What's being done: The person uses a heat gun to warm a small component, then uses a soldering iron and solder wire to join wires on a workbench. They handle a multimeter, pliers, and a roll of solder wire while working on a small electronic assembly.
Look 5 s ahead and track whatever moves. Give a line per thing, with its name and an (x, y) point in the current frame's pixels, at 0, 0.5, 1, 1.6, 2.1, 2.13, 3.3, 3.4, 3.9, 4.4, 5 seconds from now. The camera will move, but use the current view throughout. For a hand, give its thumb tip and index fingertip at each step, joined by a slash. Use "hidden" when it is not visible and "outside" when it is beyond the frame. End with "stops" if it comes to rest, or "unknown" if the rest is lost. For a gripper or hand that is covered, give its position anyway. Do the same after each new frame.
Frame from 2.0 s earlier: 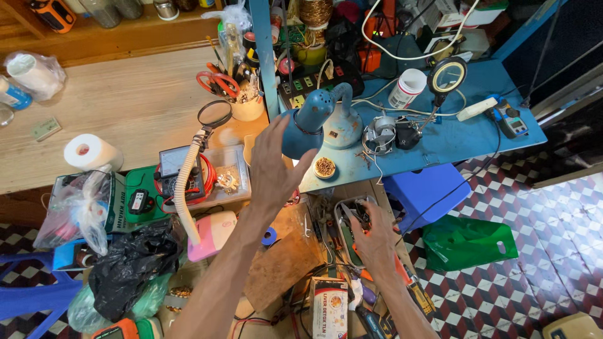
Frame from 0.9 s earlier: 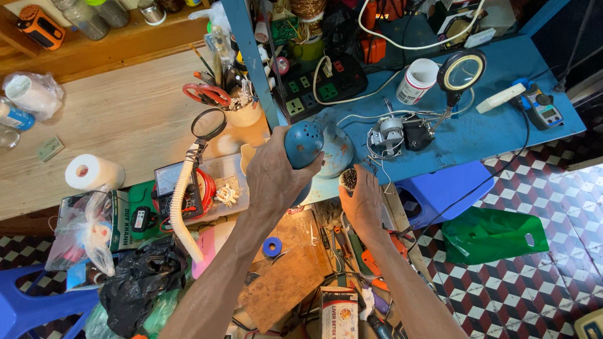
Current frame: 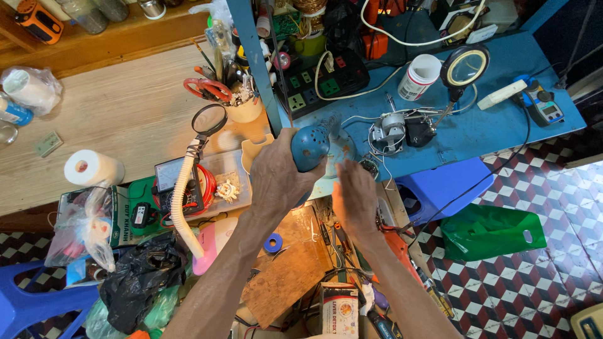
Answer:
blue desk lamp: (308, 153) (319, 125) (312, 144) (308, 151) (299, 150) stops
brown wooden block: (285, 282) (285, 282) (285, 282) (285, 282) (285, 282) (282, 267) (301, 224) (300, 220) (294, 218) stops
left hand: (326, 161)/(301, 139) (351, 118)/(314, 101) (342, 140)/(306, 125) (339, 155)/(291, 107) (259, 293)/(272, 286) (266, 290)/(275, 284) (290, 233)/(299, 230) (291, 228)/(300, 230) (276, 184)/(274, 188) (274, 196)/(274, 204) (261, 183)/(263, 187)
right hand: (338, 185)/(344, 164) (332, 197)/(329, 173) (329, 197)/(326, 176) (324, 182)/(332, 157) (319, 246)/(324, 233) (319, 246)/(324, 233) (330, 216)/(329, 209) (329, 213)/(328, 206) (368, 229)/(371, 221) (382, 272)/(385, 261) (338, 276)/(334, 263)

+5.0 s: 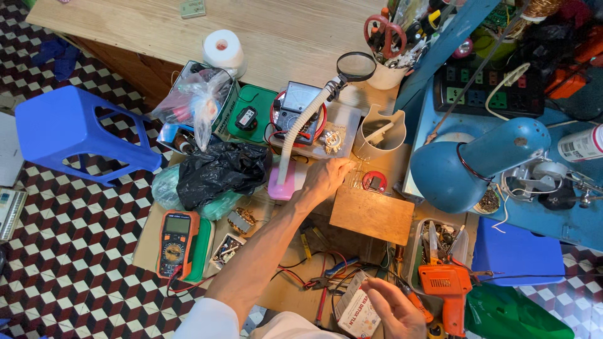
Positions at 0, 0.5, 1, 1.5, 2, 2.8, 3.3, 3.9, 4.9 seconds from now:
blue spool of solder wire: hidden hidden (333, 172) (331, 186) stops
motor stator with copper windings: (241, 220) (241, 220) (241, 220) (241, 220) (241, 220) (283, 245) (369, 222) (367, 218) (363, 221)
left hand: (351, 164)/(348, 168) (365, 174)/(364, 171) (327, 184)/(333, 177) (278, 248)/(280, 238) (267, 226)/(239, 203) (290, 267)/(279, 220) (367, 242)/(370, 197) (362, 237)/(367, 197) (357, 237)/(364, 197)
right hand: (375, 292)/(375, 276) outside (382, 266)/(393, 223) (311, 241)/(317, 219) (365, 332)/(381, 315) outside/(358, 332) (348, 333)/(363, 319) (368, 304)/(382, 290) (381, 263)/(395, 250)

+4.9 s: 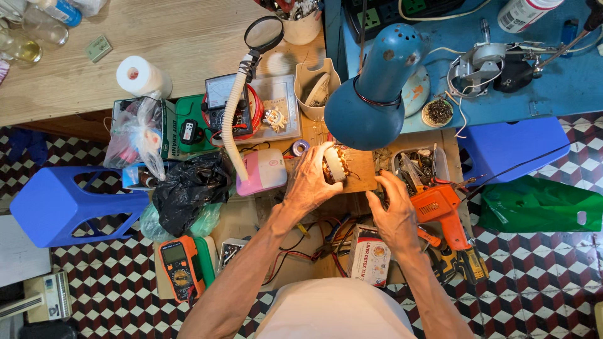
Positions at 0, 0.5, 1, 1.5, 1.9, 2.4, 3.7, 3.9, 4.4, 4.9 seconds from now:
left hand: (339, 182)/(331, 143) (336, 186)/(325, 145) (336, 189)/(317, 145) (338, 207)/(330, 197) (355, 196)/(355, 189) (353, 191)/(355, 180) (362, 187)/(364, 181) (361, 186)/(363, 179) (356, 188)/(360, 183) (350, 192)/(355, 188)
right hand: (370, 196)/(379, 178) (352, 186)/(358, 176) (359, 183)/(361, 177) (360, 180)/(359, 178) (366, 177)/(361, 176) (370, 175)/(364, 174) (372, 171)/(370, 174) (371, 170)/(368, 172) (408, 174)/(394, 172) (485, 250)/(479, 241)

